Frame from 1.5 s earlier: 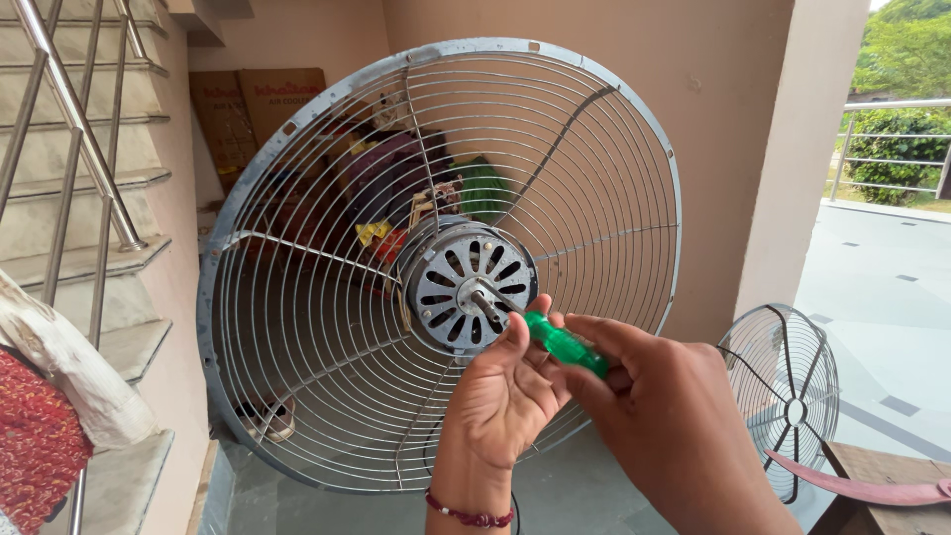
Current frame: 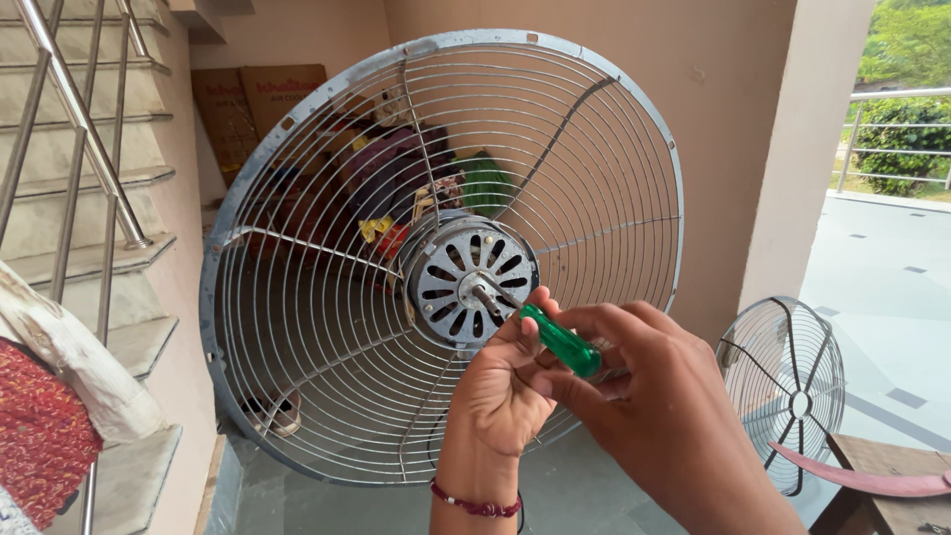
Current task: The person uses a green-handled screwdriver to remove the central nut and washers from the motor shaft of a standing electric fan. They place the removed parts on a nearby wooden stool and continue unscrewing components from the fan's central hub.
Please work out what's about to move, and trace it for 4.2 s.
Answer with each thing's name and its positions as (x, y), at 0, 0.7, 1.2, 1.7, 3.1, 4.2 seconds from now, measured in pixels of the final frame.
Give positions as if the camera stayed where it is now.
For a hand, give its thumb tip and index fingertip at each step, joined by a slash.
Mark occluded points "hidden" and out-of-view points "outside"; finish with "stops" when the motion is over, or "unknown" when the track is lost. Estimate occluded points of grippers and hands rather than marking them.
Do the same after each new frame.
left hand: (541, 326)/(540, 298) (537, 327)/(540, 300) (543, 329)/(545, 296) (513, 308)/(538, 297) (530, 325)/(539, 298) (492, 309)/(528, 302)
right hand: (545, 380)/(559, 326) (563, 380)/(565, 326) (551, 375)/(566, 331) (565, 380)/(556, 347) (555, 373)/(572, 333) (527, 379)/(555, 314)

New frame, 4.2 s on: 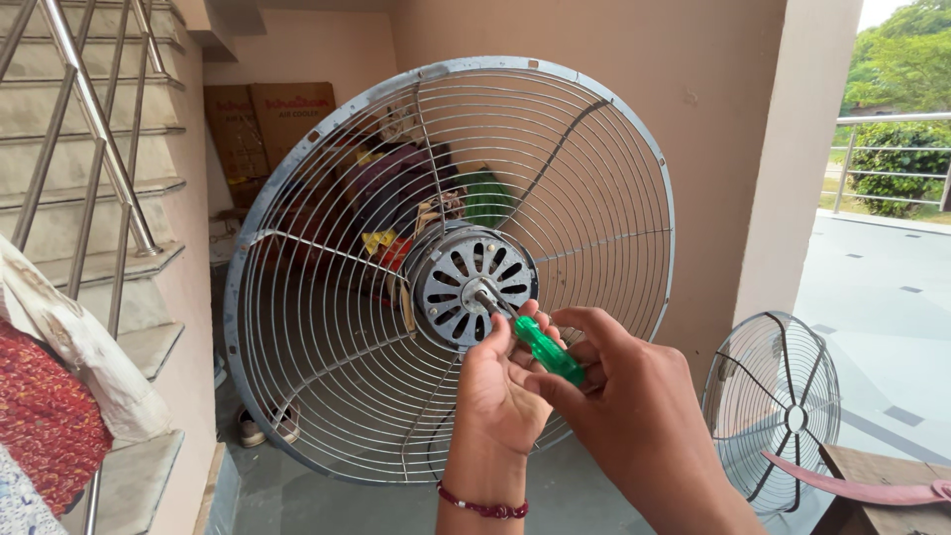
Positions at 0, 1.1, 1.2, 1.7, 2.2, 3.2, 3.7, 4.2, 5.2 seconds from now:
green-handled screwdriver: (528, 328) (524, 330) (525, 331) (531, 331) (532, 338) (504, 327) (435, 357) (420, 352) (414, 360)
left hand: (497, 317)/(531, 311) (503, 318)/(522, 309) (506, 322)/(523, 310) (504, 315)/(527, 311) (525, 337)/(525, 324) (501, 323)/(505, 314) (423, 339)/(431, 331) (408, 333)/(417, 327) (401, 339)/(410, 332)
right hand: (529, 379)/(556, 320) (516, 376)/(540, 333) (526, 379)/(541, 338) (541, 383)/(542, 335) (550, 380)/(546, 360) (530, 340)/(543, 328) (470, 283)/(488, 303) (468, 287)/(486, 298) (477, 290)/(481, 284)

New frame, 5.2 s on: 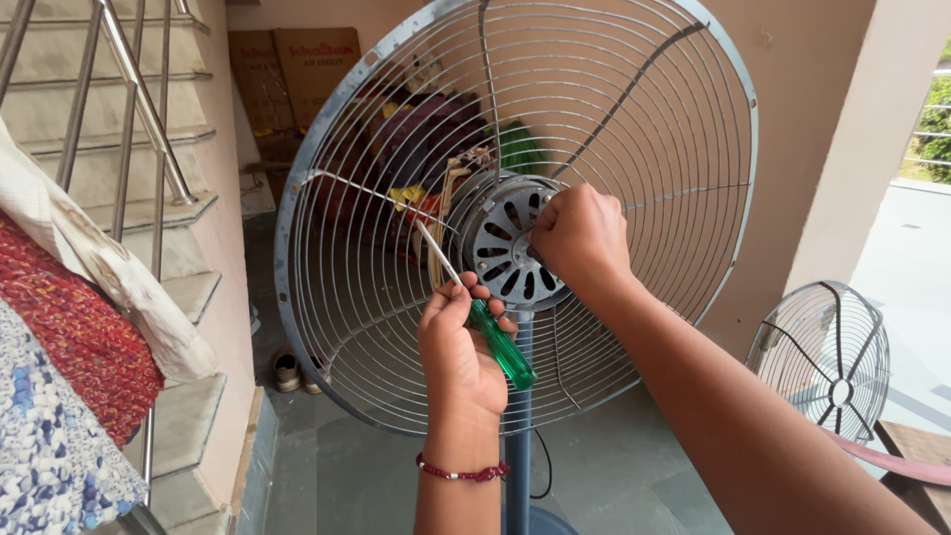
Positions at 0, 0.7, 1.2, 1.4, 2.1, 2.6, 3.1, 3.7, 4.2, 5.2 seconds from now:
green-handled screwdriver: (475, 308) (478, 307) (480, 315) (486, 319) (546, 342) (729, 368) (926, 532) (892, 506) (858, 489) (457, 419)
small dark screw: hidden hidden (548, 213) (568, 231) (613, 290) (814, 363) outside outside hidden hidden
left hand: (461, 285)/(471, 279) (464, 286)/(473, 279) (465, 292)/(475, 286) (472, 299)/(479, 293) (536, 325)/(549, 318) (740, 358)/(745, 356) (945, 517)/(947, 524) (907, 492)/(912, 499) (872, 480)/(875, 486) (454, 371)/(467, 344)
right hand: (539, 237)/(544, 231) (542, 238)/(530, 227) (559, 212)/(550, 217) (582, 232)/(573, 231) (630, 290)/(616, 277) (843, 373)/(827, 361) outside outside outside (588, 246)/(592, 214)

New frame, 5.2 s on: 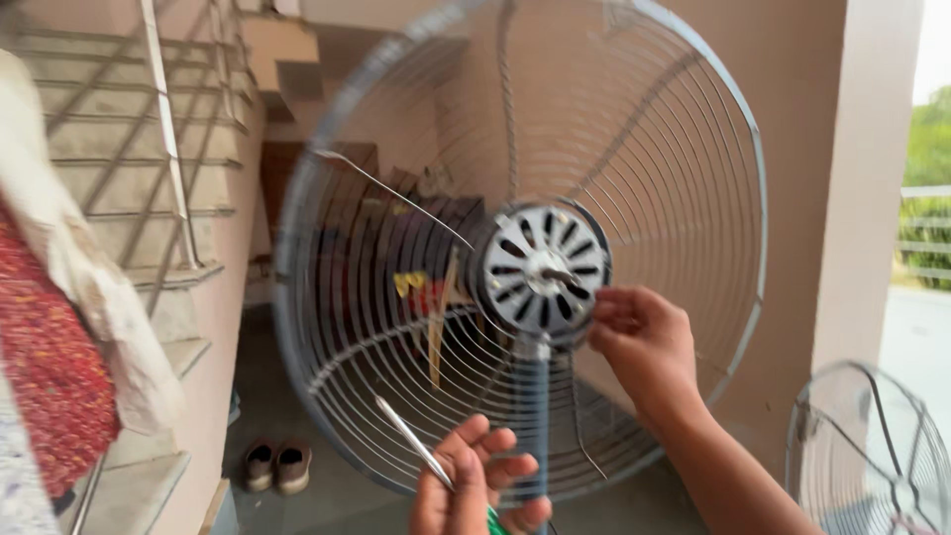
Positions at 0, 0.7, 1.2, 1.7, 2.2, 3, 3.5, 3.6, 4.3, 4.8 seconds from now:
green-handled screwdriver: (468, 501) (483, 484) (483, 487) (477, 489) (480, 491) (503, 507) (559, 507) (569, 517) outside outside
round metal washer plate: (545, 272) (545, 272) (545, 272) (545, 272) (565, 274) (639, 299) (783, 410) (805, 465) (943, 534) outside
left hand: (467, 446)/(480, 421) (493, 435)/(507, 416) (498, 442)/(510, 423) (484, 437)/(498, 421) (484, 434)/(500, 418) (501, 440)/(515, 427) (567, 449)/(575, 434) (582, 456)/(587, 439) (665, 486)/(668, 472) (646, 503)/(652, 502)
right hand: (595, 325)/(597, 297) (577, 278)/(572, 277) (578, 268)/(572, 274) (580, 295)/(591, 269) (583, 296)/(603, 271) (676, 321)/(704, 296) (838, 431)/(854, 387) (852, 476)/(872, 424) outside outside

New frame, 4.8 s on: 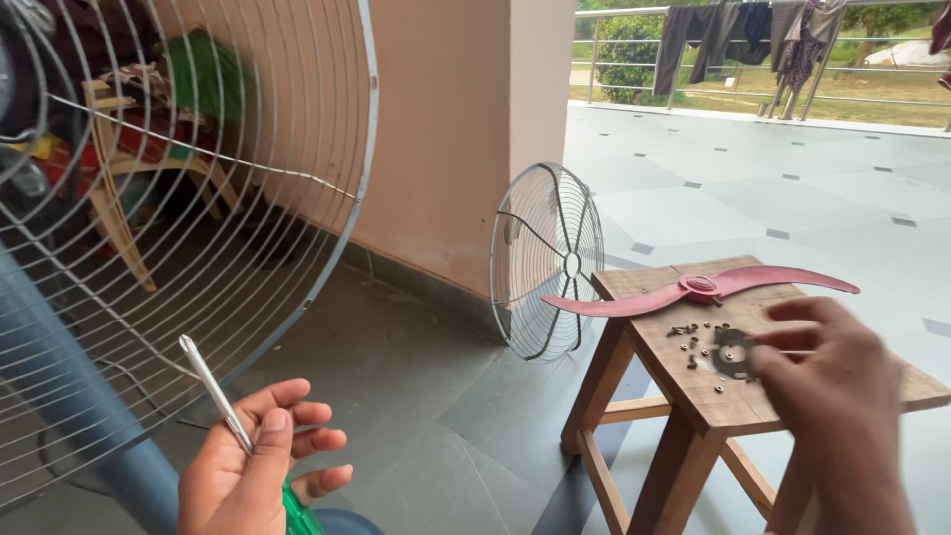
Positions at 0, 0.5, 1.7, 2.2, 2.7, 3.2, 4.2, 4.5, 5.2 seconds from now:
green-handled screwdriver: (264, 470) (337, 456) (219, 359) (69, 252) outside (26, 257) (19, 263) (60, 244) outside
round metal washer plate: (733, 354) (776, 357) hidden hidden hidden hidden hidden hidden hidden
left hand: (276, 408)/(301, 397) (356, 404)/(372, 400) (49, 444)/outside outside outside outside outside outside outside
right hand: (764, 351)/(778, 311) (800, 354)/(834, 331) (224, 399)/(233, 336) (95, 304)/(103, 230) (6, 311)/(34, 232) (37, 314)/(67, 239) (39, 319)/(48, 233) (86, 304)/(94, 223) outside

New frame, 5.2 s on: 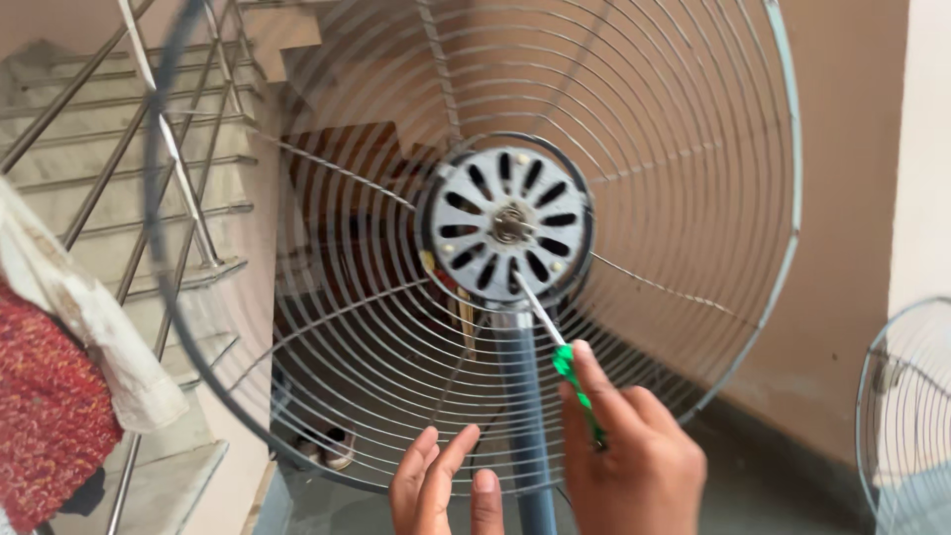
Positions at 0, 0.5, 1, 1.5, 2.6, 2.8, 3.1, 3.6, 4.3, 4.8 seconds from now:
green-handled screwdriver: (565, 357) (614, 354) (817, 340) (883, 343) outside hidden outside outside outside outside
left hand: (482, 471)/(467, 442) (513, 483)/(497, 456) (628, 359)/(616, 327) (625, 420)/(604, 384) (770, 512)/(757, 461) outside/(905, 493) outside outside outside outside
right hand: (565, 392)/(582, 343) (624, 391)/(643, 348) (848, 362)/(838, 344) (917, 367)/(927, 343) unknown

